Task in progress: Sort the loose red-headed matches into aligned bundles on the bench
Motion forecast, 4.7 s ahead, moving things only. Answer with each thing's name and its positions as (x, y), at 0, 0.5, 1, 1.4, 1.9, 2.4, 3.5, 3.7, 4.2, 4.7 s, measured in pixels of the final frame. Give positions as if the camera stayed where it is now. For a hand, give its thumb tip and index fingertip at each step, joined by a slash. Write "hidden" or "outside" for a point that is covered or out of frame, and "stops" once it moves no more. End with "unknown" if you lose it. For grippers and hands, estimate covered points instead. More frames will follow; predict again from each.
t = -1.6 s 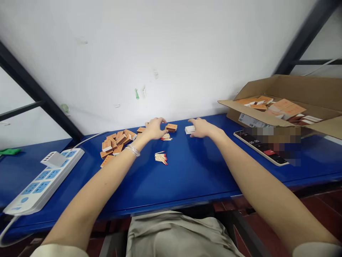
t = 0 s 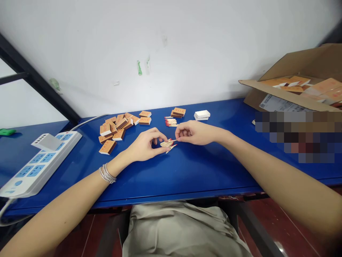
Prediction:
left hand: (170, 149)/(168, 142) (163, 138)/(162, 139) (165, 147)/(166, 147) (172, 151)/(170, 153) (165, 150)/(167, 151) (165, 151)/(165, 151) (161, 148)/(162, 149) (162, 146)/(161, 148) (162, 147)/(162, 148) (169, 157)/(168, 159)
right hand: (179, 141)/(178, 141) (175, 143)/(175, 139) (175, 146)/(173, 147) (180, 143)/(181, 144) (176, 151)/(177, 152) (176, 147)/(173, 147) (173, 146)/(171, 148) (174, 147)/(171, 148) (177, 152)/(178, 153) (176, 142)/(175, 142)

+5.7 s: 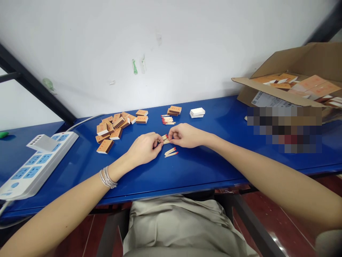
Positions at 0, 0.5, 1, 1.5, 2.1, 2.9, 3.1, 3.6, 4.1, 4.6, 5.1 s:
left hand: (161, 144)/(162, 144) (160, 144)/(161, 145) (160, 145)/(160, 147) (161, 144)/(160, 145) (160, 144)/(160, 145) (160, 145)/(161, 146) (165, 151)/(165, 153) (160, 144)/(160, 143) (161, 144)/(160, 144) (159, 143)/(159, 144) (159, 141)/(159, 144)

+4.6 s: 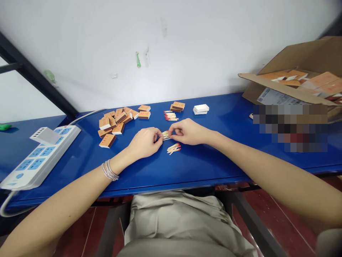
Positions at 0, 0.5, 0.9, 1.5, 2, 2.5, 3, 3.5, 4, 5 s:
left hand: (162, 139)/(161, 139) (162, 137)/(161, 139) (161, 137)/(160, 139) (160, 136)/(159, 138) (168, 147)/(168, 149) (163, 140)/(161, 141) (160, 136)/(158, 138) (162, 136)/(161, 136) (165, 140)/(164, 141) (160, 138)/(160, 137)
right hand: (174, 137)/(171, 137) (174, 138)/(173, 139) (174, 137)/(173, 138) (176, 144)/(177, 145) (170, 128)/(172, 130) (170, 135)/(169, 135) (171, 134)/(170, 134) (170, 133)/(170, 134) (177, 130)/(178, 131) (174, 137)/(174, 138)

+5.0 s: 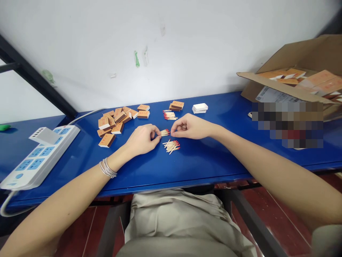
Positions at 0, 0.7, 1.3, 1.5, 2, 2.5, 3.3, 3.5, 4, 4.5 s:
left hand: (159, 137)/(159, 136) (163, 141)/(163, 142) (157, 136)/(157, 136) (158, 136)/(158, 135) (159, 137)/(159, 136) (159, 135)/(158, 136) (159, 136)/(158, 135) (159, 135)/(159, 134) (159, 133)/(157, 134) (162, 137)/(161, 138)

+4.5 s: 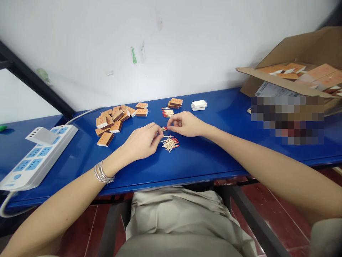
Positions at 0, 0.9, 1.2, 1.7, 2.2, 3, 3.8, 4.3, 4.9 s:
left hand: (161, 135)/(160, 136) (157, 133)/(157, 133) (158, 132)/(158, 133) (159, 133)/(158, 134) (161, 133)/(161, 137) (155, 131)/(154, 131) (155, 130)/(154, 130) (158, 134)/(157, 134) (156, 130)/(156, 130)
right hand: (170, 129)/(170, 129) (170, 129)/(170, 131) (172, 135)/(173, 136) (169, 128)/(168, 128) (167, 129)/(166, 130) (168, 128)/(166, 130) (170, 132)/(170, 132) (171, 126)/(170, 126) (167, 134)/(166, 135)

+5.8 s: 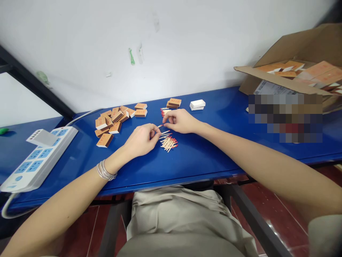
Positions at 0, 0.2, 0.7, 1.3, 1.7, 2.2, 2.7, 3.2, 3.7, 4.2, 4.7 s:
bunch of red-headed matches: (168, 143) (168, 143) (168, 143) (168, 143) (168, 142) (166, 140) stops
left hand: (160, 134)/(159, 135) (159, 133)/(159, 135) (153, 130)/(153, 130) (159, 132)/(158, 133) (175, 153)/(167, 131) (167, 143)/(165, 139) (168, 142)/(164, 136) (166, 140)/(164, 137) (166, 140)/(165, 137) (161, 127)/(158, 126) (168, 117)/(163, 104)
right hand: (166, 126)/(165, 124) (165, 126)/(163, 126) (165, 125)/(163, 126) (171, 121)/(171, 121) (173, 140)/(169, 129) (170, 145)/(167, 137) (170, 144)/(167, 133) (169, 140)/(166, 136) (168, 142)/(166, 136) (179, 116)/(178, 110) (170, 117)/(169, 105)

